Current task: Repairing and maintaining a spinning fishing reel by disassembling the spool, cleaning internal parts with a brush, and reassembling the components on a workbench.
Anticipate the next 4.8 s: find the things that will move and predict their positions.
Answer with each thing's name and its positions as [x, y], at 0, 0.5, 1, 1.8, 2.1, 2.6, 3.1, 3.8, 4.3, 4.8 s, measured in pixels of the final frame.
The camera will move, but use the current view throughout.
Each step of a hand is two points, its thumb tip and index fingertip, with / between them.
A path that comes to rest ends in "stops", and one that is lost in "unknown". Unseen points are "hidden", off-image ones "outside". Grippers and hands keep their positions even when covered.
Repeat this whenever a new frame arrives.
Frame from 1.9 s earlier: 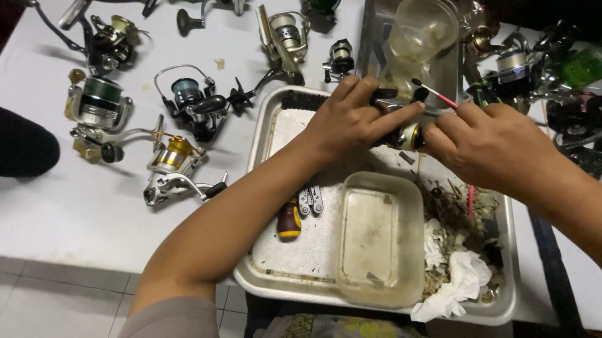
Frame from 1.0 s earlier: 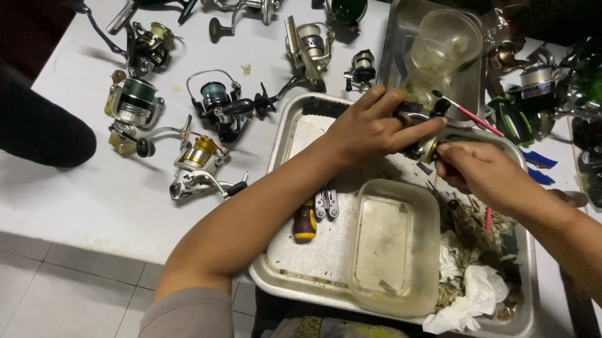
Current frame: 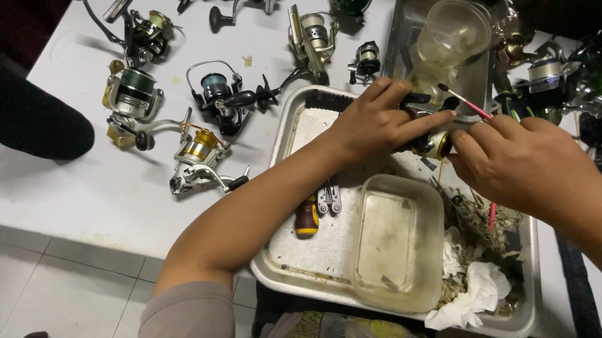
black and gold spinning reel: [425, 139] [429, 146] [433, 143] [431, 140] [430, 147] [430, 137] [432, 142] [423, 124] [423, 145] [448, 139]
left hand: [406, 112]/[449, 112] [401, 124]/[451, 118] [412, 113]/[456, 118] [402, 113]/[454, 110] [397, 127]/[455, 120] [408, 107]/[452, 109] [425, 122]/[455, 113] [438, 162]/[449, 77] [450, 184]/[468, 114] [426, 156]/[438, 138]
right hand: [452, 150]/[467, 134] [454, 162]/[473, 148] [458, 151]/[480, 157] [457, 156]/[467, 140] [457, 156]/[483, 161] [455, 141]/[470, 138] [453, 147]/[465, 170] [534, 118]/[473, 101] [437, 142]/[419, 136] [512, 132]/[495, 132]

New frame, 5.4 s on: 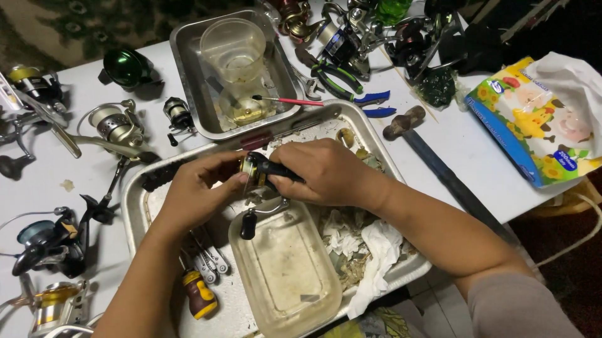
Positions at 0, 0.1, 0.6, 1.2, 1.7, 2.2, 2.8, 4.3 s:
black and gold spinning reel: [263, 175] [265, 172] [264, 170] [286, 184] [282, 171] [286, 173] [290, 175] [287, 178]
left hand: [246, 178]/[245, 151] [248, 182]/[246, 146] [240, 174]/[243, 154] [251, 181]/[251, 172] [254, 170]/[256, 160] [251, 176]/[251, 162] [260, 181]/[258, 167] [255, 175]/[254, 166]
right hand: [273, 177]/[273, 164] [276, 173]/[277, 160] [279, 166]/[281, 156] [292, 118]/[295, 143] [287, 135]/[295, 153] [300, 116]/[308, 148] [301, 135]/[307, 157] [302, 157]/[311, 171]

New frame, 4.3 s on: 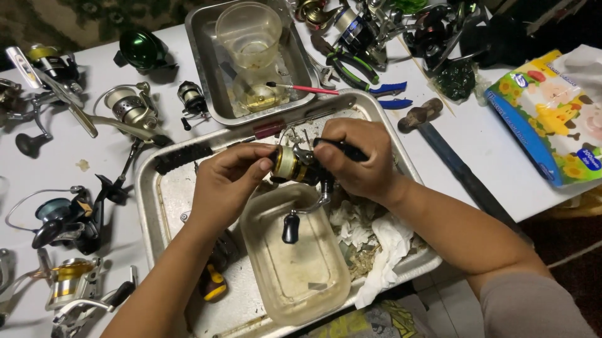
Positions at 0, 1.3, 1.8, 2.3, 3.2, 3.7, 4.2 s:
black and gold spinning reel: [303, 166] [296, 171] [297, 190] [311, 232] outside [232, 118] outside
left hand: [270, 162]/[269, 153] [284, 179]/[280, 148] [281, 187]/[283, 174] [303, 232]/[317, 235] [289, 306]/[276, 253] [34, 307]/outside outside
right hand: [320, 144]/[328, 160] [301, 145]/[320, 160] [333, 106]/[343, 135] [312, 145]/[336, 166] [294, 204]/[328, 215] [255, 13]/[275, 31] outside

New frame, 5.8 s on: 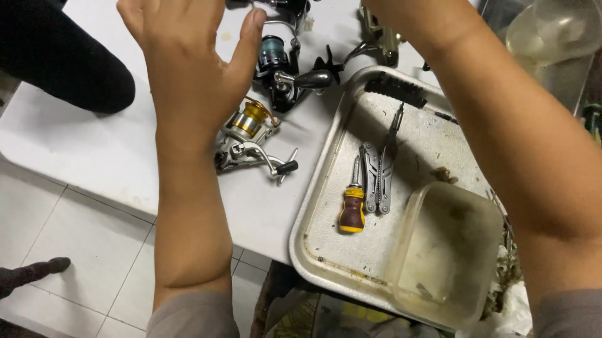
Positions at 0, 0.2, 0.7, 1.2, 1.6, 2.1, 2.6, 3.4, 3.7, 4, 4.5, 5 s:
black spinning reel with teal line: [279, 72] [279, 72] [279, 72] [279, 72] [279, 72] [279, 61] [392, 72] outside [578, 159] outside [582, 182] [578, 186]
left hand: [256, 7]/[223, 30] [250, 5]/[228, 7] [9, 18]/[87, 1] outside outside outside [258, 68]/[272, 40] outside/[566, 102] [563, 184]/[553, 134] [562, 191]/[554, 157] [565, 163]/[561, 151] [565, 173]/[566, 156]

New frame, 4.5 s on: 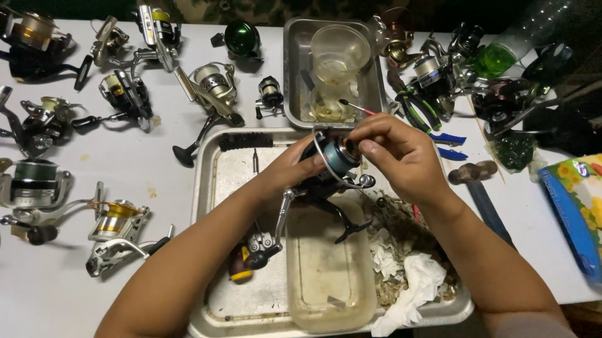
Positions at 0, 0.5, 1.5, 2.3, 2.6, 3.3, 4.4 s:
black spinning reel with teal line: [328, 164] [330, 168] [327, 164] [330, 152] stops
left hand: [323, 154]/[338, 143] [326, 162]/[339, 146] [328, 158]/[338, 142] [334, 170]/[329, 137] [331, 150]/[331, 136] [331, 149]/[328, 133] [316, 136]/[334, 128]
right hand: [361, 145]/[354, 139] [356, 150]/[352, 146] [356, 148]/[352, 143] [357, 142]/[351, 124] [356, 139]/[350, 126] [358, 130]/[352, 121] [360, 132]/[353, 125]

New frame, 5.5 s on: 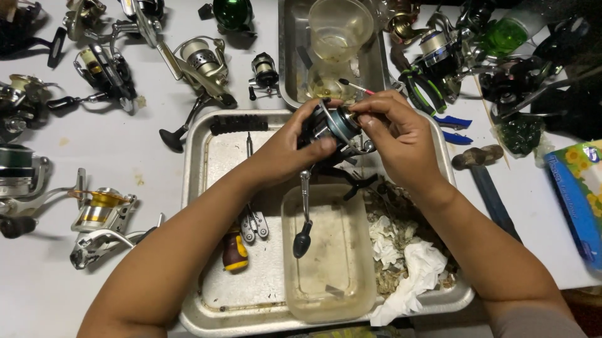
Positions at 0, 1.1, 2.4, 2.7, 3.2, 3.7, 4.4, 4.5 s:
right hand: [362, 117]/[354, 108] [360, 124]/[356, 112] [362, 121]/[360, 111] [354, 128]/[352, 115] stops

